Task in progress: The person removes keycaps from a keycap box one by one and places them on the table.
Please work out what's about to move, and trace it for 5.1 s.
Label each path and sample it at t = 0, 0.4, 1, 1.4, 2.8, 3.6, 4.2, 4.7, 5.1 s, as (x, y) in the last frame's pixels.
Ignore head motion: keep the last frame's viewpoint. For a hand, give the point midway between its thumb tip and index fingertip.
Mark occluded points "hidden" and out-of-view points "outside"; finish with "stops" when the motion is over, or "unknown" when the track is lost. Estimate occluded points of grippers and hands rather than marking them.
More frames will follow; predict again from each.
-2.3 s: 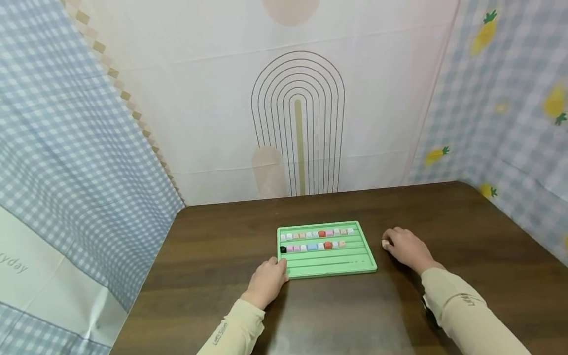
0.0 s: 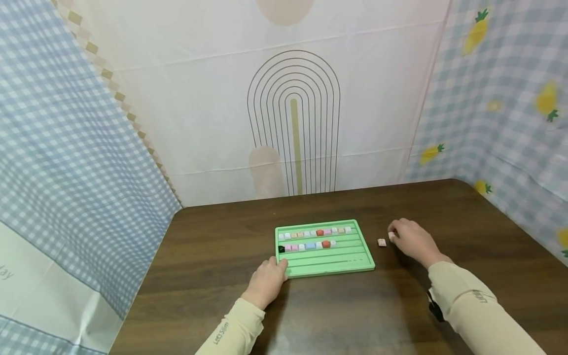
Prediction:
white keycap: (334, 244) (334, 244) (334, 244) (333, 243) (404, 236) (399, 243) stops
right hand: (390, 236) (391, 243) (357, 237) (333, 244) (403, 237) (398, 239) (327, 241) stops

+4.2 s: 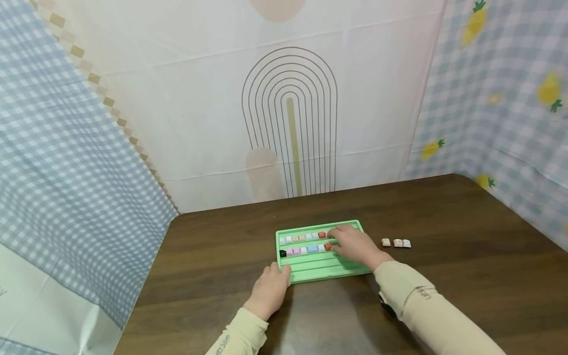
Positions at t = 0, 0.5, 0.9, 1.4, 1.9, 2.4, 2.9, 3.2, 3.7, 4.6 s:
red keycap: (328, 247) (328, 245) (328, 244) (359, 228) (415, 234) (414, 241) stops
white keycap: (320, 248) (320, 248) (320, 248) (320, 248) (320, 248) (320, 248) (320, 248) (320, 248) (321, 248) (339, 238)
right hand: (330, 243) (327, 248) (329, 244) (359, 231) (413, 236) (413, 241) (379, 229) (334, 240) (321, 247) (338, 236)

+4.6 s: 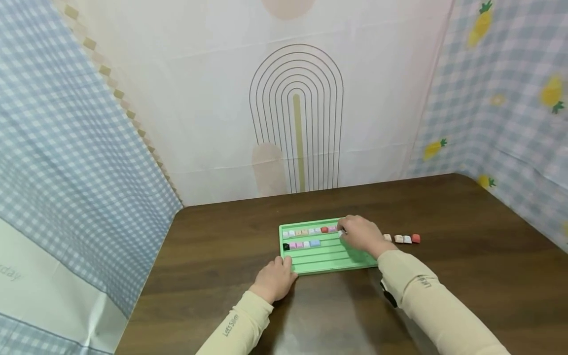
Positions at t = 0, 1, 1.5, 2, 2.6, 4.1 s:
white keycap: (342, 233) (423, 238) stops
blue keycap: (315, 243) (315, 243) (315, 243) (315, 243) (314, 242) (380, 235)
right hand: (341, 232) (422, 238) (416, 227) (350, 231) (317, 242) (381, 235)

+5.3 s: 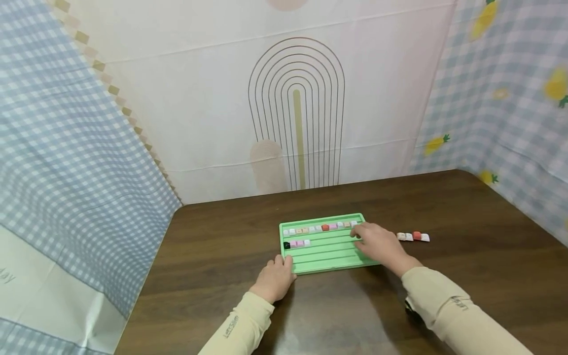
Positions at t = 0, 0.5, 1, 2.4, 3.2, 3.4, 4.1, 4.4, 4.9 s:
white keycap: (307, 243) (307, 243) (307, 243) (398, 240) hidden hidden (397, 245) stops
right hand: (354, 240) (314, 241) (309, 240) (397, 240) (387, 237) (370, 236) (303, 241) stops

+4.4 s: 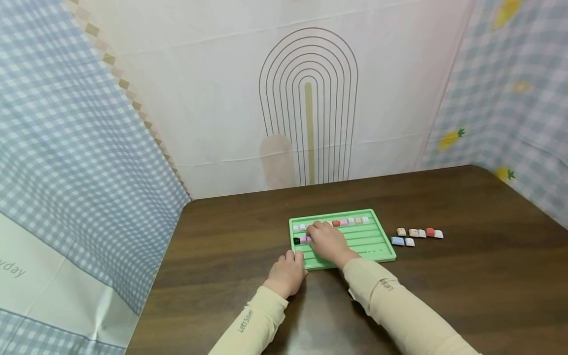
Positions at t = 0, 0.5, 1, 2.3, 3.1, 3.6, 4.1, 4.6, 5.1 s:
pink keycap: (310, 239) (311, 237) (347, 222) (418, 242) stops
pink keycap: (304, 240) (304, 240) (304, 240) (304, 240) (304, 240) (303, 240) (303, 239) (338, 220) (415, 222)
right hand: (311, 237) (313, 236) (348, 224) (413, 238) (324, 234) (304, 238) (305, 237) (337, 221) (411, 222)

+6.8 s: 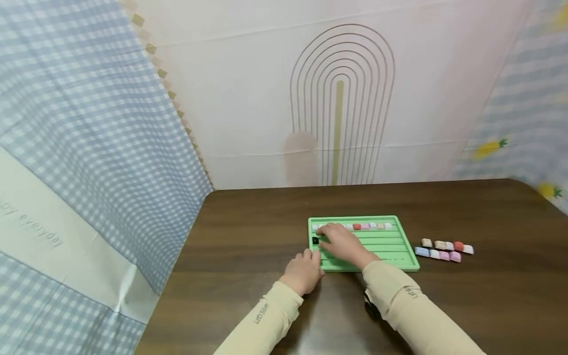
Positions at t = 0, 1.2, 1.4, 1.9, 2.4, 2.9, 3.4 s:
black keycap: (315, 241) (315, 237) (315, 234) (391, 217) (470, 249) (466, 257) (466, 258)
right hand: (322, 240) (316, 241) (316, 235) (386, 221) (463, 250) (463, 260) (458, 241)

